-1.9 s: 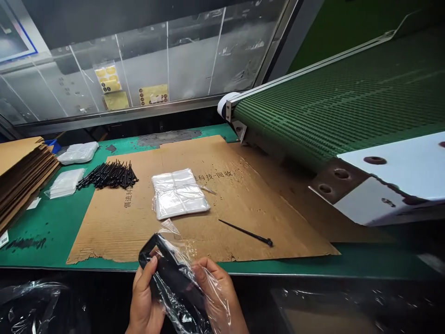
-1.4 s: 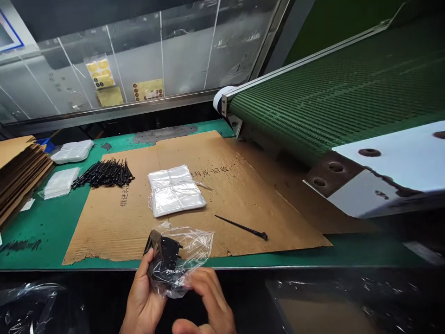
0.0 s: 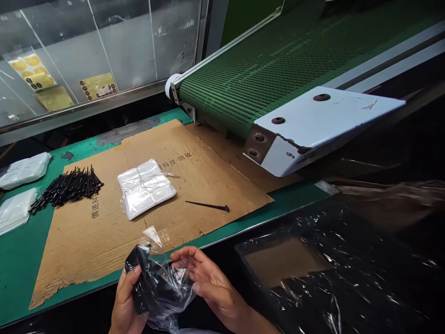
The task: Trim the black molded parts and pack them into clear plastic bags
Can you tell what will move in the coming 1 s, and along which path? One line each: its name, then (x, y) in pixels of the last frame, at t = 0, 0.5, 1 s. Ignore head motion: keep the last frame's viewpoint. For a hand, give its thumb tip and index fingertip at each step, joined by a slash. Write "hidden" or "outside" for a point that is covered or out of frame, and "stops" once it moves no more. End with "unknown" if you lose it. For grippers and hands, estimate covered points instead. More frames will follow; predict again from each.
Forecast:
black molded plastic part: (147, 281) (143, 273) (131, 279)
clear plastic bag: (161, 284) (153, 275) (142, 275)
left hand: (142, 267)/(140, 265) (135, 263)/(135, 254) (120, 264)/(115, 258)
right hand: (192, 286)/(178, 260) (174, 296)/(174, 304) (195, 276)/(193, 259)

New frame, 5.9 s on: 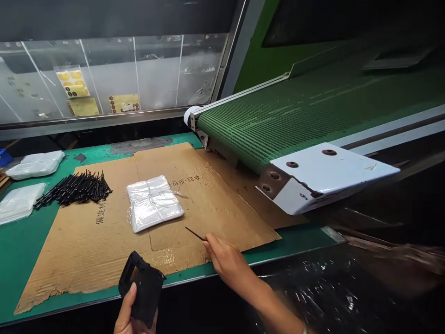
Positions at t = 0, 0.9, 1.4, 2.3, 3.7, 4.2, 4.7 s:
black molded plastic part: (142, 288) (141, 288) (153, 303) (155, 311) outside (171, 314) (162, 316)
thin black trimming tool: (203, 238) (165, 313) (177, 291) outside outside (204, 311) (184, 317)
left hand: (139, 286)/(136, 271) (140, 288)/(140, 282) (154, 303)/(149, 295) (154, 305)/(149, 290) outside/(148, 302) (154, 323)/(148, 259) (156, 291)/(154, 270)
right hand: (205, 240)/(207, 253) (170, 305)/(177, 331) (184, 287)/(190, 310) (188, 326)/outside outside (191, 320)/(195, 331) (196, 317)/outside

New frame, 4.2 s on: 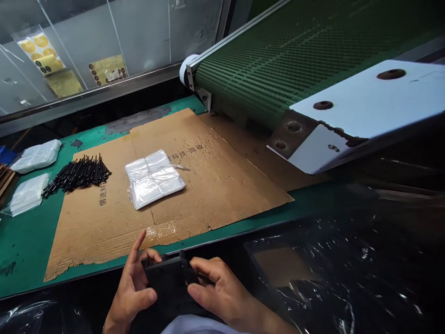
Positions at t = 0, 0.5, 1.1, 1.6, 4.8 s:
black molded plastic part: (170, 281) (164, 282) (162, 287) (166, 287) (158, 223)
thin black trimming tool: (203, 277) (179, 285) (179, 313) hidden (200, 204)
left hand: (154, 290)/(148, 234) (157, 262)/(155, 243) (159, 265)/(163, 250) (157, 271)/(151, 242) (135, 226)/(138, 213)
right hand: (187, 288)/(195, 293) (191, 286)/(187, 297) (180, 309)/(200, 318) (183, 276)/(192, 300) (139, 148)/(140, 156)

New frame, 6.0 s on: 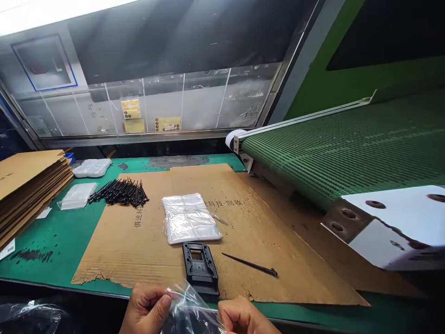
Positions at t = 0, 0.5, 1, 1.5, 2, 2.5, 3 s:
black molded plastic part: (200, 267) (200, 267) (200, 267) (200, 267) (200, 267) (202, 329) (185, 311)
clear plastic bag: (191, 314) (189, 309) (187, 305) (185, 302) (162, 264) (176, 260) (182, 270)

